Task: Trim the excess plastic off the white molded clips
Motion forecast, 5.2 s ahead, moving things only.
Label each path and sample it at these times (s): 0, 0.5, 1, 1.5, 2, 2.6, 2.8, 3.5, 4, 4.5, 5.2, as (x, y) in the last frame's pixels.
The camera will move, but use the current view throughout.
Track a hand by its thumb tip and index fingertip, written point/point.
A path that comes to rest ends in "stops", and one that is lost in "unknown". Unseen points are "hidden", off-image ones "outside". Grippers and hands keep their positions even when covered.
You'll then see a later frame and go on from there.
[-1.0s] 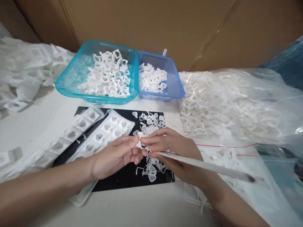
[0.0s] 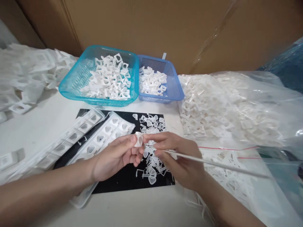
white molded plastic clip: (138, 139) (136, 145) (137, 148) (140, 150) (140, 147) (140, 146) (141, 146) (142, 145) (139, 150) (141, 144) (139, 147)
long thin trimming knife: (213, 164) (200, 160) (191, 169) (206, 169) (188, 149) (189, 193) (225, 156) (178, 196) (169, 191) (177, 194) (188, 168)
left hand: (140, 136)/(143, 147) (147, 152)/(146, 141) (145, 153)/(146, 142) (147, 155)/(148, 141) (143, 155)/(146, 137) (143, 154)/(147, 139) (143, 155)/(148, 138) (143, 154)/(148, 138) (142, 153)/(147, 142) (145, 151)/(145, 141) (143, 151)/(148, 143)
right hand: (155, 150)/(151, 152) (150, 152)/(149, 154) (144, 157)/(141, 160) (151, 151)/(146, 154) (148, 151)/(147, 155) (156, 147)/(148, 151) (174, 129)/(171, 128) (147, 158)/(144, 164) (147, 157)/(140, 163) (155, 145)/(146, 143) (147, 150)/(143, 156)

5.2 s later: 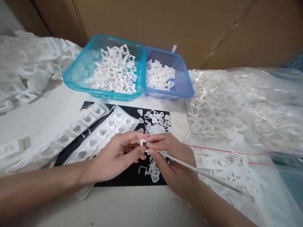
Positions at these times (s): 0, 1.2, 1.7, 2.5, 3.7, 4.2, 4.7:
white molded plastic clip: (143, 144) (143, 145) (146, 156) (144, 146) (145, 146) (143, 144) (142, 143)
long thin trimming knife: (199, 172) (185, 190) (184, 196) (187, 186) (166, 199) (196, 181) (218, 157)
left hand: (147, 148)/(153, 140) (141, 143)/(152, 131) (143, 150)/(151, 129) (139, 140)/(145, 134) (141, 145)/(148, 134) (141, 146)/(147, 139) (149, 146)/(147, 142)
right hand: (152, 148)/(148, 154) (149, 151)/(142, 152) (154, 150)/(148, 150) (152, 152)/(145, 151) (152, 146)/(145, 148) (174, 135)/(170, 132) (169, 137)/(168, 137)

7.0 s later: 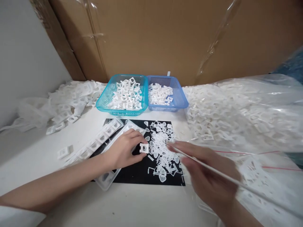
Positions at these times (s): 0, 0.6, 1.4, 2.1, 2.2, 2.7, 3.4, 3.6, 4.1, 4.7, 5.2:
white molded plastic clip: (144, 148) (141, 159) (142, 161) (142, 156) stops
long thin trimming knife: (232, 180) (188, 172) (184, 165) (195, 173) (191, 163) (188, 176) (187, 168) (191, 173) (172, 205) (181, 156) (184, 162)
left hand: (145, 154)/(148, 146) (140, 165)/(150, 159) (140, 166)/(153, 158) (141, 163)/(147, 157) (141, 162)/(148, 157) (140, 167)/(149, 155) (139, 166)/(152, 153) (138, 166)/(152, 152) (140, 165)/(151, 152) (140, 167)/(150, 153) (141, 167)/(149, 155)
right hand: (172, 158)/(167, 151) (153, 170)/(153, 169) (151, 169)/(150, 172) (155, 164)/(148, 164) (157, 163)/(151, 166) (152, 167)/(149, 169) (152, 166)/(148, 169) (150, 166)/(147, 170) (150, 165)/(141, 169) (151, 159)/(147, 161) (151, 159)/(146, 164)

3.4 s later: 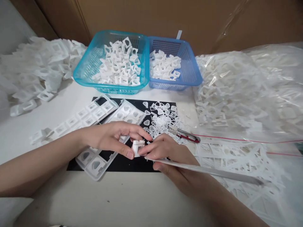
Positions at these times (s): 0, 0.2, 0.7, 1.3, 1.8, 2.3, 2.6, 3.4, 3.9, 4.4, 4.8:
white molded plastic clip: (138, 148) (138, 147) (137, 144) (138, 145) (138, 145) (139, 147) (140, 147) (147, 141) (149, 138) (148, 140) (146, 141)
long thin trimming knife: (206, 170) (211, 178) (176, 206) (196, 152) (200, 160) (173, 205) (227, 173) (200, 187) (211, 164) (206, 185) (196, 188)
left hand: (135, 159)/(152, 141) (135, 158)/(152, 140) (136, 157)/(150, 140) (137, 159)/(149, 141) (138, 159)/(148, 144) (139, 163)/(149, 145) (139, 162)/(152, 140) (143, 143)/(155, 128) (147, 140)/(155, 130) (146, 145)/(153, 135) (147, 147)/(151, 137)
right hand: (153, 163)/(148, 166) (151, 162)/(146, 167) (149, 155)/(138, 161) (153, 154)/(147, 155) (152, 153)/(145, 159) (153, 150)/(145, 156) (177, 135)/(171, 133) (155, 149)/(149, 151) (160, 146)/(154, 145) (157, 153)/(152, 152) (154, 152)/(148, 154)

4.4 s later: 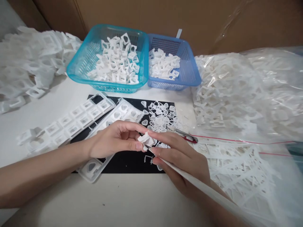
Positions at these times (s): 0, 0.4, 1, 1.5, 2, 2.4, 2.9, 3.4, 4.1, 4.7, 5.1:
white molded plastic clip: (146, 141) (144, 142) (139, 144) (145, 134) (144, 135) (145, 136) (144, 143) (144, 143) (145, 136) (143, 141) (144, 141)
long thin trimming knife: (206, 189) (196, 192) (242, 160) (210, 162) (193, 150) (193, 163) (176, 199) (172, 197) (195, 173) (169, 196) (165, 199)
left hand: (144, 147)/(152, 135) (145, 148)/(149, 138) (141, 145)/(146, 141) (147, 134)/(155, 129) (143, 132)/(146, 117) (142, 136)/(149, 120) (142, 138)/(150, 125) (143, 139)/(151, 127) (144, 133)/(147, 124) (144, 134)/(149, 126) (147, 135)/(152, 129)
right hand: (155, 155)/(150, 154) (152, 153)/(146, 156) (180, 129)/(178, 120) (156, 146)/(151, 146) (155, 138)/(149, 136) (153, 143)/(146, 139) (147, 147)/(145, 148) (149, 144)/(145, 145) (154, 145)/(146, 138) (146, 146)/(141, 146) (148, 142)/(138, 137)

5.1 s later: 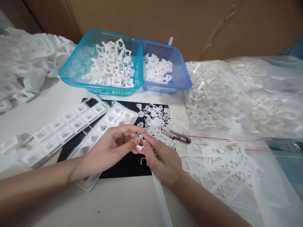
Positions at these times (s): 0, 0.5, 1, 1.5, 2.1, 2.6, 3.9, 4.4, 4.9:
white molded plastic clip: (140, 143) (143, 139) (137, 137) (134, 140) (136, 139) (136, 141) (132, 141) (133, 141) (135, 141)
long thin trimming knife: (161, 199) (191, 177) (199, 141) (196, 164) (175, 185) (211, 160) (167, 185) (154, 196) (154, 192)
left hand: (142, 138)/(148, 131) (141, 138)/(144, 133) (141, 139)/(134, 137) (139, 141)/(130, 139) (139, 142)/(132, 140) (140, 143)/(132, 140) (137, 143)/(137, 141) (139, 143)/(138, 141) (140, 142)/(139, 141)
right hand: (144, 144)/(134, 140) (168, 132)/(163, 124) (161, 134)/(156, 136) (150, 147)/(144, 143) (152, 143)/(144, 140) (162, 136)/(158, 134) (143, 153)/(136, 148) (141, 150)/(132, 145) (146, 147)/(137, 140)

